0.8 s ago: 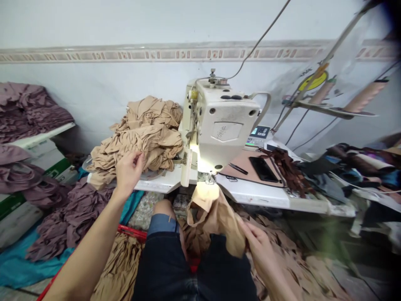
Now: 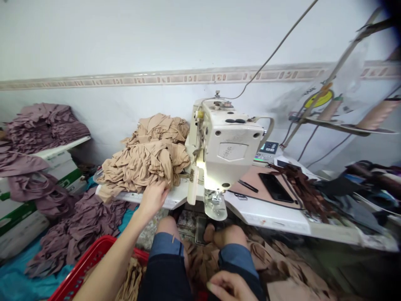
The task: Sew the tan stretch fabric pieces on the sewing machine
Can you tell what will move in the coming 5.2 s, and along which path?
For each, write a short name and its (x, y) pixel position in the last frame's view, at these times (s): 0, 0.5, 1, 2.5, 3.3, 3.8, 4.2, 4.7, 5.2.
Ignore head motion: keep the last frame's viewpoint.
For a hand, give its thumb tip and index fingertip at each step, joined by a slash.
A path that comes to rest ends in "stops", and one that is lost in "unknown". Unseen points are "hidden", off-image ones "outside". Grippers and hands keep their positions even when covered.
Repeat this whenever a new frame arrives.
tan stretch fabric piece: hidden (162, 168) (157, 164) (210, 276) (215, 247) (219, 225) (219, 229) (202, 218) (212, 273)
left hand: (167, 191)/(168, 194) (162, 159)/(159, 160) (157, 172)/(152, 180) (207, 254)/(210, 247) (209, 215)/(206, 222) (212, 199)/(204, 199) (208, 196)/(202, 199) (192, 202)/(187, 205) (199, 240)/(193, 244)

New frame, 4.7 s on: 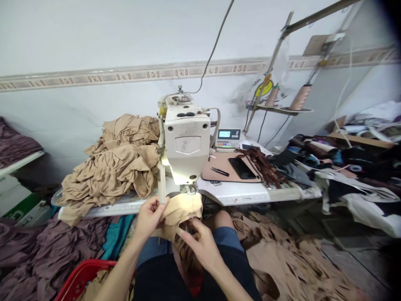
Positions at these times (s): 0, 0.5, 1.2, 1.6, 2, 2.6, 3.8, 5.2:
tan stretch fabric piece: (180, 214) (192, 263) (202, 261) (199, 248) (198, 234) (199, 218) hidden hidden
tan stretch fabric piece: hidden hidden hidden hidden hidden hidden (136, 203) (191, 256)
left hand: (168, 201)/(165, 205) (178, 236)/(175, 241) (190, 241)/(195, 234) (184, 225)/(188, 231) (185, 209)/(183, 218) (186, 190)/(179, 192) (144, 217)/(146, 218) (185, 243)/(190, 239)
right hand: (179, 232)/(180, 227) (186, 257)/(206, 271) (204, 236)/(209, 248) (206, 223)/(206, 233) (203, 204)/(207, 213) (206, 191)/(207, 198) unknown

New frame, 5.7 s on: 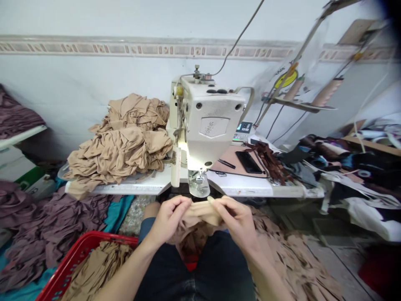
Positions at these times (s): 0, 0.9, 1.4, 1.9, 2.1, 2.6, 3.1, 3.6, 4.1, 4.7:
tan stretch fabric piece: (197, 217) (204, 199) (183, 205) (191, 205) (195, 233) (201, 252) (202, 236) (201, 218) (203, 208) (200, 209)
left hand: (189, 201)/(192, 210) (195, 175)/(188, 175) (173, 187)/(169, 188) (179, 200)/(177, 208) (183, 213)/(182, 214) (196, 232)/(193, 242) (189, 217)/(194, 220) (190, 196)/(191, 204) (191, 181)/(185, 181) (182, 181)/(182, 184)
right hand: (213, 202)/(211, 211) (217, 180)/(214, 187) (216, 204)/(212, 215) (198, 208)/(195, 219) (192, 228)/(200, 246) (205, 237)/(206, 248) (210, 219)/(209, 230) (211, 194)/(211, 203) (214, 183)/(213, 190) (221, 208)/(222, 227)

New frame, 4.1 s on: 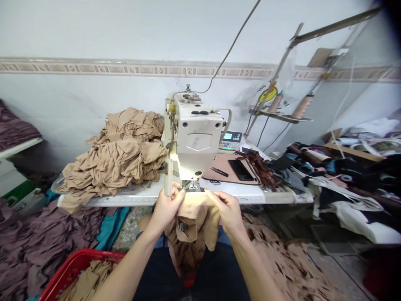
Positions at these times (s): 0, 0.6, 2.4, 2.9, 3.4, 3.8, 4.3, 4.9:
tan stretch fabric piece: hidden hidden hidden (148, 162) (133, 156) (146, 225) (133, 235) (152, 258)
left hand: (184, 190)/(179, 190) (176, 191)/(177, 194) (156, 175)/(158, 175) (148, 164)/(145, 161) (121, 138)/(122, 140) (134, 190)/(132, 191) (116, 213)/(112, 217) (132, 225)/(126, 228)
right hand: (207, 192)/(206, 198) (214, 217)/(217, 237) unknown

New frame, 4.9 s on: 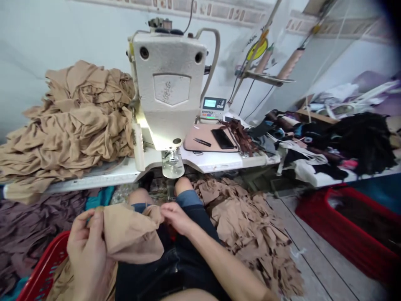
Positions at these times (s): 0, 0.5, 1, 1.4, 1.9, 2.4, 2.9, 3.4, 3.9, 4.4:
tan stretch fabric piece: (133, 234) (180, 214) (165, 230) (165, 228) (169, 230) (175, 213) (173, 200) (175, 184) (175, 184) (159, 184)
left hand: (103, 209)/(98, 212) (170, 220)/(172, 201) (157, 238)/(158, 234) (165, 229)/(159, 242) (168, 217)/(167, 224) (162, 206)/(170, 203) (162, 181)/(165, 191) (163, 164)/(157, 166) (160, 162)/(158, 165) (142, 170)/(142, 174)
right hand: (157, 209)/(161, 217) (174, 197)/(177, 205) unknown

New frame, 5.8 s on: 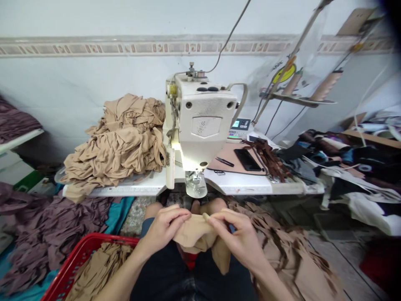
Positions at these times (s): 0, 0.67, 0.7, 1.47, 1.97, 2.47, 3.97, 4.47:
tan stretch fabric piece: (200, 236) (200, 214) (200, 214) (201, 216) (202, 218) hidden hidden hidden
tan stretch fabric piece: hidden hidden hidden hidden (153, 146) (166, 199) (190, 233) (191, 235)
left hand: (186, 215)/(192, 218) (188, 185)/(182, 187) (188, 184)/(182, 185) (171, 176)/(169, 175) (164, 145)/(159, 153) (181, 217)/(177, 222) (181, 221)/(188, 220) (180, 213)/(187, 215)
right hand: (209, 217)/(211, 228) (209, 187)/(210, 194) (209, 186)/(210, 193) (225, 218)/(222, 224) (219, 227)/(220, 231) unknown

